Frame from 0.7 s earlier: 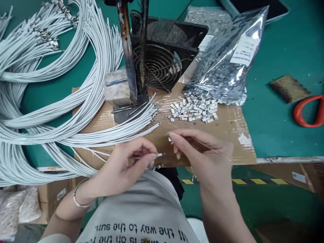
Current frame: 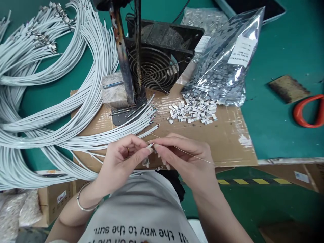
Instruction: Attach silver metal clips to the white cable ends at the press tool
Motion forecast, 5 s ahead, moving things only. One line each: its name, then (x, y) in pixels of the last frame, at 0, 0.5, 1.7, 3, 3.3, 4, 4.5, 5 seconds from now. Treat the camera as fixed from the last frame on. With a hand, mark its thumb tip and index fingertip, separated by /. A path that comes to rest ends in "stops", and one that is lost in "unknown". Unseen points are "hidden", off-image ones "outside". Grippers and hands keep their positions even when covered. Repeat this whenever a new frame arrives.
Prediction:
thin solder wire: (182, 150) (179, 149) (184, 155) (186, 154) (188, 155) (179, 169) (192, 148) (186, 151)
white cable: (138, 151) (137, 153) (140, 147) (132, 153) (127, 152) (127, 152) (125, 152) (128, 151)
silver metal clip: (154, 146) (154, 150) (155, 144) (153, 143) hidden hidden hidden (150, 138)
left hand: (151, 147)/(147, 154) (150, 149)/(146, 158) (143, 147)/(148, 150) (145, 143)/(145, 148) (142, 138)/(142, 144) (144, 140)/(142, 145) (142, 138)/(142, 142) (144, 140)/(143, 144)
right hand: (154, 147)/(151, 144) (152, 148)/(150, 146) (151, 144)/(153, 151) (154, 143)/(149, 142) (158, 142)/(152, 139) (157, 144)/(148, 147) (163, 135)/(164, 133) (152, 136)/(149, 136)

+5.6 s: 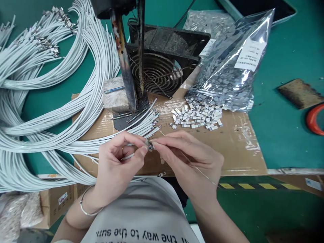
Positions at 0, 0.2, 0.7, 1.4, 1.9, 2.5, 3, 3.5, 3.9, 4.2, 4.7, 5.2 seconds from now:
thin solder wire: (188, 160) (188, 159) (190, 165) (180, 155) (174, 143) stops
white cable: (129, 157) (128, 156) (129, 151) (119, 138) (117, 131) stops
silver metal clip: (151, 146) (151, 146) (153, 141) (140, 125) (138, 116) stops
left hand: (146, 146)/(145, 151) (146, 146)/(144, 151) (145, 141)/(142, 146) (137, 128)/(132, 132) (133, 119)/(129, 122) (131, 116)/(128, 120) (133, 118)/(129, 120) (132, 119)/(128, 120) (132, 119)/(128, 120) (134, 120)/(129, 121) (132, 120)/(128, 121) (131, 117)/(129, 121)
right hand: (154, 143)/(150, 142) (154, 144)/(152, 142) (174, 137)/(157, 126) (154, 138)/(159, 142) (152, 127)/(155, 134) (151, 124)/(152, 132) (152, 123)/(153, 131) (150, 124)/(152, 133) (150, 124)/(153, 132) (150, 121)/(152, 131) (148, 121)/(150, 131) (148, 124)/(150, 131)

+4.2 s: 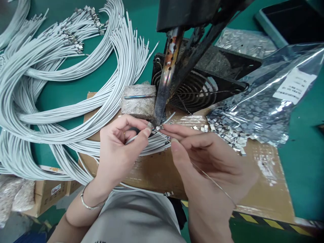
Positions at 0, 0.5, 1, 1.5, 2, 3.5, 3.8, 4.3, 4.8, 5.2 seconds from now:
thin solder wire: (200, 169) (201, 170) (199, 169) (200, 169) (199, 168) (199, 170) (198, 171) (200, 173) (273, 206) (277, 212)
white cable: (131, 140) (130, 139) (131, 139) (131, 139) (131, 141) (131, 140) (132, 140) (133, 142) (148, 191) (154, 187)
silver metal clip: (158, 128) (157, 129) (157, 129) (158, 129) (158, 130) (157, 130) (157, 130) (158, 133) (173, 191) (175, 179)
left hand: (153, 132)/(148, 133) (150, 131)/(147, 132) (149, 129)/(148, 133) (149, 129)/(148, 133) (150, 130)/(148, 134) (150, 129)/(147, 134) (150, 129)/(147, 134) (151, 133)/(148, 137) (164, 191)/(170, 195) (127, 163)/(133, 159)
right hand: (172, 138)/(175, 151) (170, 138)/(173, 151) (169, 140)/(173, 151) (169, 140)/(173, 149) (169, 138)/(171, 148) (169, 137)/(168, 147) (167, 140)/(170, 148) (170, 140)/(172, 148) outside/(233, 149) (270, 167)/(215, 157)

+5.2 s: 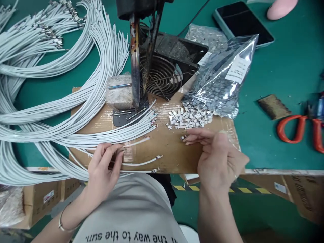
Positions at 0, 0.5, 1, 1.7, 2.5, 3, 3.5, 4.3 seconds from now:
thin solder wire: (228, 162) (216, 161) (179, 156) (177, 159) (181, 160) (188, 156) (173, 157) (176, 163)
white cable: (133, 144) (133, 161) (131, 153) (128, 155) (129, 156) (127, 157) stops
silver metal clip: (183, 138) (178, 136) (149, 146) (146, 149) (148, 151) (155, 143) (143, 150) (146, 156)
left hand: (118, 152)/(123, 146) (128, 164)/(134, 156) (142, 150)/(142, 152) (142, 150)/(140, 158) (138, 149)/(139, 159) (138, 148)/(141, 158) (141, 149)/(136, 158) (143, 153)/(136, 161)
right hand: (222, 131)/(189, 132) (180, 135)/(183, 137) (153, 147)/(148, 146) (148, 149)/(143, 148) (150, 149)/(142, 141) (157, 141)/(150, 140) (144, 150)/(140, 148) (146, 156)/(143, 161)

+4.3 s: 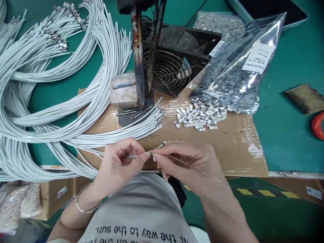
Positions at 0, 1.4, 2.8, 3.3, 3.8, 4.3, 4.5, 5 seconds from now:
thin solder wire: (186, 164) (185, 163) (186, 158) (194, 151) (185, 166) (186, 169) (187, 169) (191, 165)
silver metal clip: (153, 156) (154, 150) (155, 151) (168, 148) (154, 153) (155, 152) (155, 153) (160, 151)
left hand: (150, 153)/(142, 161) (149, 151)/(145, 149) (149, 149)/(147, 154) stops
right hand: (153, 156)/(150, 162) (156, 150)/(151, 148) (154, 148)/(155, 150) (166, 142)/(163, 145) (155, 152)/(152, 149) (159, 152)/(152, 149) (158, 153)/(153, 149) (162, 150)/(159, 146)

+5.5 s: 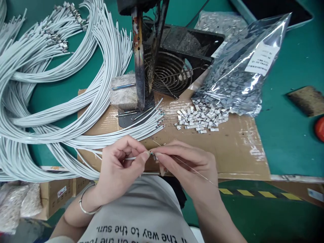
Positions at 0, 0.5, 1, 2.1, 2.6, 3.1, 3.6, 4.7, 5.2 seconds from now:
thin solder wire: (186, 165) (191, 160) (189, 159) (186, 154) (186, 149) (184, 141) (182, 137) stops
white cable: (131, 159) (131, 157) (132, 156) (128, 139) (124, 129) (124, 125) stops
silver metal clip: (154, 156) (160, 151) (155, 151) (148, 131) (144, 120) (145, 114) stops
left hand: (151, 156)/(144, 158) (148, 150)/(144, 156) (151, 151)/(147, 156) (142, 134)/(140, 138) (139, 124)/(137, 126) (138, 119)/(137, 120) (137, 116)/(137, 118) stops
right hand: (155, 155)/(151, 152) (160, 148)/(158, 147) (158, 147)/(158, 147) (172, 136)/(168, 144) (158, 131)/(164, 140) (157, 124)/(162, 133) (158, 119)/(163, 130) stops

